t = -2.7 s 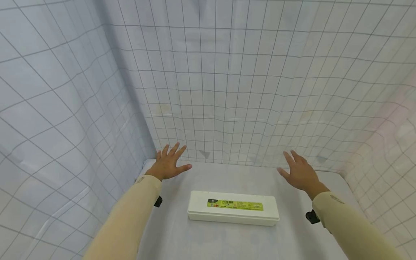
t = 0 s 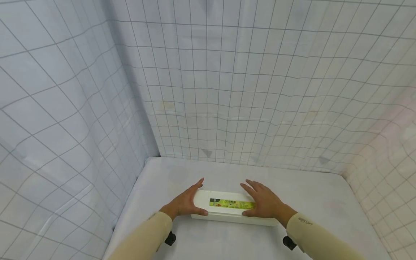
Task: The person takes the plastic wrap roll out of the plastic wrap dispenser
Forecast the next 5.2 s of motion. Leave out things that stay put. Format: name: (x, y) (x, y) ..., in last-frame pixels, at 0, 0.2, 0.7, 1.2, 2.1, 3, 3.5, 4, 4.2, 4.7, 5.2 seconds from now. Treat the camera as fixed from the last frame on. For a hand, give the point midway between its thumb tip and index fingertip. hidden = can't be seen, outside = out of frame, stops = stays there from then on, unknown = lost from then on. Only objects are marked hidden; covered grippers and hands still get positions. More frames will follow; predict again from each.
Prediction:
white dispenser lid with green label: (235, 205) (235, 205) (235, 205) (235, 205) (236, 204) (236, 203) (236, 202) (236, 202) (236, 201) (235, 199) (236, 193)
left hand: (200, 195) (199, 195) (194, 198) (194, 201) (197, 203) stops
right hand: (234, 198) (233, 199) (228, 206) (227, 207) (228, 206) (228, 206) (228, 205) (228, 203) (228, 202) (227, 200) (225, 193)

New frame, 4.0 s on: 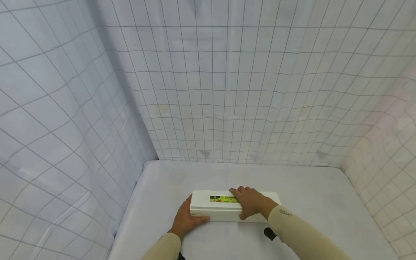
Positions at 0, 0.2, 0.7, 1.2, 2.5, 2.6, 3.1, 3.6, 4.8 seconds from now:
white dispenser lid with green label: (236, 201) (236, 200) (235, 198) (235, 192) (262, 184) (264, 184) (279, 182) (295, 189) (335, 215)
right hand: (228, 203) (227, 202) (226, 200) (225, 193) (249, 185) (251, 184) (265, 183) (283, 189) (321, 211)

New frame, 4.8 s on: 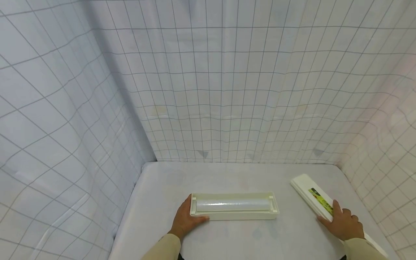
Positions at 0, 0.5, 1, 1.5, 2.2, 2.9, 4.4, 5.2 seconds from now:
white dispenser lid with green label: (332, 212) (342, 218) (346, 223) stops
right hand: (319, 208) (330, 218) (334, 223) (334, 222) (322, 206) (293, 192) (248, 196) (241, 201)

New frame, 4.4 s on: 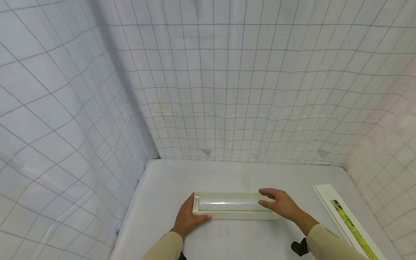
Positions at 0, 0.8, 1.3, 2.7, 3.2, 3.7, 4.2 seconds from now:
right hand: (251, 196) (244, 200) (242, 202) (239, 207) (239, 207) (239, 205) (240, 204)

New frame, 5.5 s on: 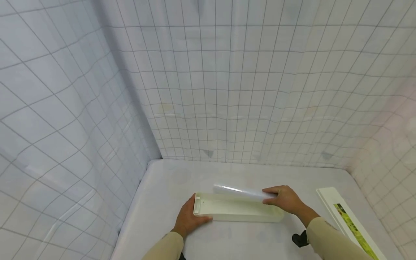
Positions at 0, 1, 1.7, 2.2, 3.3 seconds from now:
clear plastic wrap roll: (249, 193) (276, 180) (291, 189) (298, 196) (300, 199)
right hand: (255, 196) (281, 187) (296, 198) (303, 208) (305, 203)

